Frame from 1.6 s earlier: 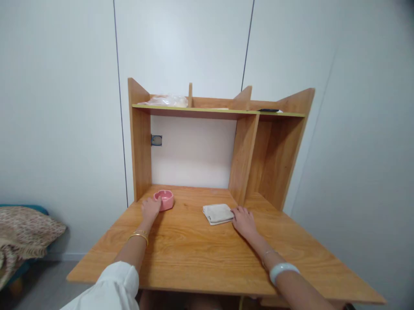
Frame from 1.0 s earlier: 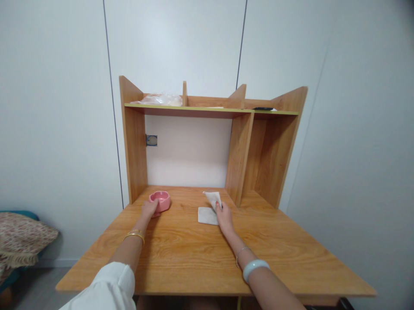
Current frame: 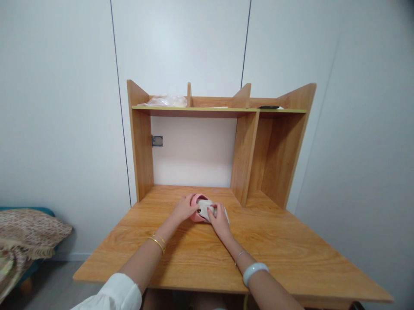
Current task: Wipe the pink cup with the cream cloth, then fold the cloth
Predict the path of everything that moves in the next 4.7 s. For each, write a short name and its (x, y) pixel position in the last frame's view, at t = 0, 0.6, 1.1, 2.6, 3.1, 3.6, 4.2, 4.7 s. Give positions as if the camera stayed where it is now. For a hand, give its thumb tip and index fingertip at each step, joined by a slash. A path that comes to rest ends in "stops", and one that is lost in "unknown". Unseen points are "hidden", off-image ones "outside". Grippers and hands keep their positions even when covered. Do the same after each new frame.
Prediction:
cream cloth: (207, 209) (210, 215) (207, 214) (208, 215) stops
left hand: (197, 207)/(198, 196) (205, 213)/(195, 196) (203, 219)/(194, 202) (197, 217)/(193, 200) unknown
right hand: (209, 209)/(210, 206) (213, 209)/(217, 201) (211, 208)/(218, 199) (210, 207)/(219, 198) (211, 211)/(217, 201) (213, 208)/(220, 200) stops

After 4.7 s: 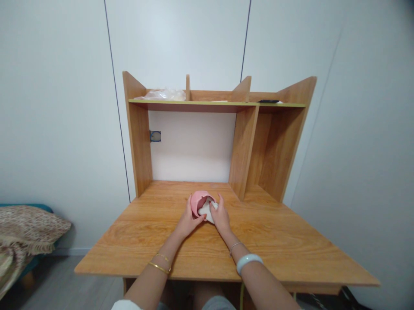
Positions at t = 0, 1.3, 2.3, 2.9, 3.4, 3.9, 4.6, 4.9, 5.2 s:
pink cup: (201, 203) (201, 202) (193, 204) (182, 198) (184, 196) (194, 194) (229, 198) (228, 199) (231, 201)
cream cloth: (207, 211) (208, 210) (204, 210) (198, 216) (203, 218) stops
left hand: (206, 216)/(192, 195) (204, 215)/(192, 195) (190, 205)/(188, 202) (177, 198)/(176, 201) (181, 198)/(178, 200) (186, 200)/(185, 194) (193, 208)/(199, 213) stops
right hand: (212, 204)/(219, 195) (211, 204)/(218, 196) (207, 203)/(214, 196) (199, 207)/(205, 207) (192, 198)/(201, 190) (204, 194)/(200, 190) (238, 197)/(237, 200) stops

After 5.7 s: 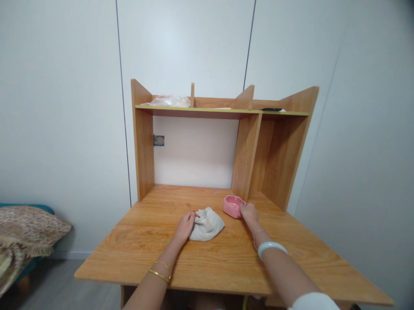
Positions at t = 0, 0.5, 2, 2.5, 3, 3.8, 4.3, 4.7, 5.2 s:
cream cloth: (206, 224) (207, 224) (231, 215) (216, 222) (216, 226) (219, 224) (207, 223) (203, 223) (200, 223)
left hand: (194, 212)/(200, 218) (191, 210)/(197, 214) (200, 229)/(208, 223) (185, 216)/(187, 216) (183, 217)/(179, 209) (194, 223)/(202, 219) (199, 233)/(208, 232) (188, 219)/(195, 214) (186, 212)/(186, 210)
right hand: (241, 205)/(241, 207) (227, 203)/(226, 198) unknown

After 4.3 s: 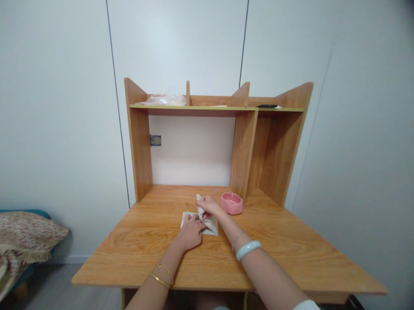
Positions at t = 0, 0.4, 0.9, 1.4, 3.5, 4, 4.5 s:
cream cloth: (206, 222) (203, 223) (201, 222) (200, 221) (194, 221) (236, 225) hidden
left hand: (199, 232)/(208, 231) (187, 218)/(194, 213) (185, 212)/(186, 210) (184, 211)/(186, 211) (179, 216)/(179, 212) (179, 214)/(179, 210) (179, 213)/(178, 210)

